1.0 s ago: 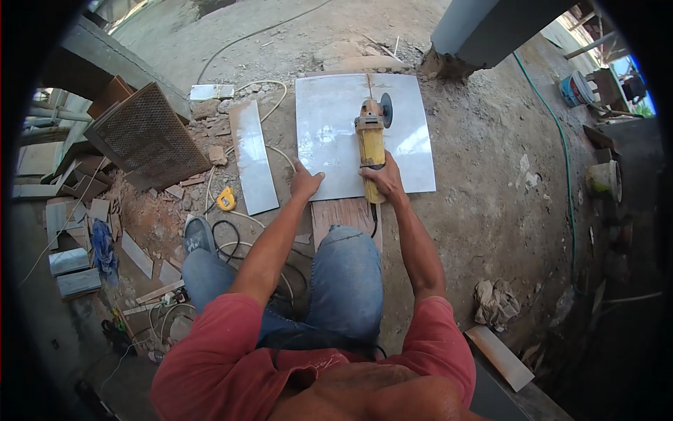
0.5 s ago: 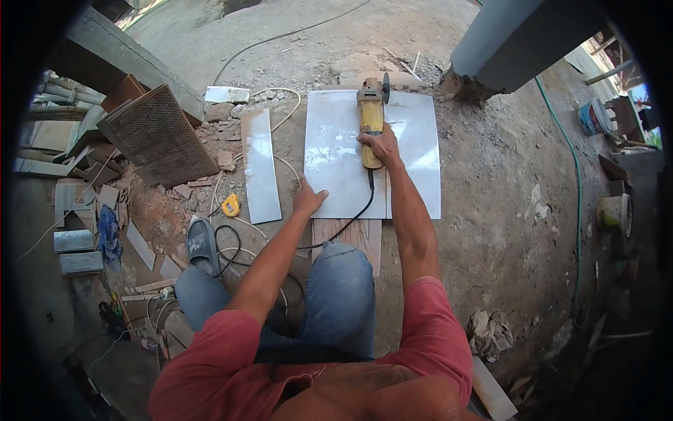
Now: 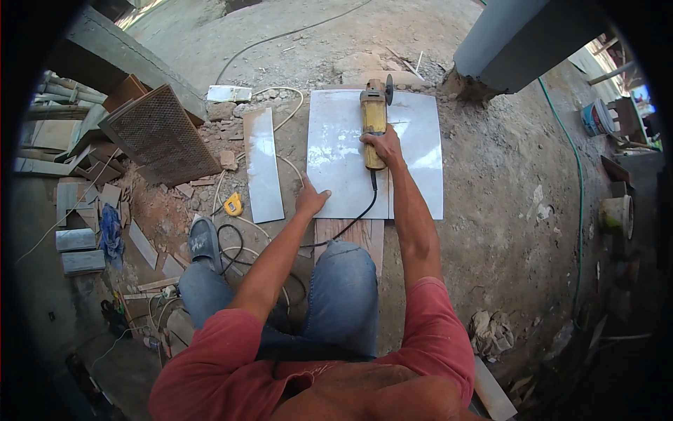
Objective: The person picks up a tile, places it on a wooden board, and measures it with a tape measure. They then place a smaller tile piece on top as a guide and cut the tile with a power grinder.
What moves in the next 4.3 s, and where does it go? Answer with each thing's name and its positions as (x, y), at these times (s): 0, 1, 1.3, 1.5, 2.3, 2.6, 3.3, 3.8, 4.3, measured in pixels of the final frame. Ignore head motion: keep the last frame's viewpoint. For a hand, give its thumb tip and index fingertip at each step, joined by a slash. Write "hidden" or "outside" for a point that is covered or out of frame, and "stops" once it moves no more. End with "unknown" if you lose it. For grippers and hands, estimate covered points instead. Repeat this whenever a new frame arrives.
yellow angle grinder: (374, 119) (375, 140) (375, 121) (374, 113) (374, 115) (374, 130) (374, 132) (374, 145) (373, 146)
right hand: (365, 138)/(377, 131) (365, 158)/(374, 149) (365, 138)/(375, 129) (364, 130)/(375, 123) (366, 131)/(374, 125) (366, 149)/(375, 139) (365, 150)/(373, 140) (362, 164)/(374, 155) (362, 163)/(372, 156)

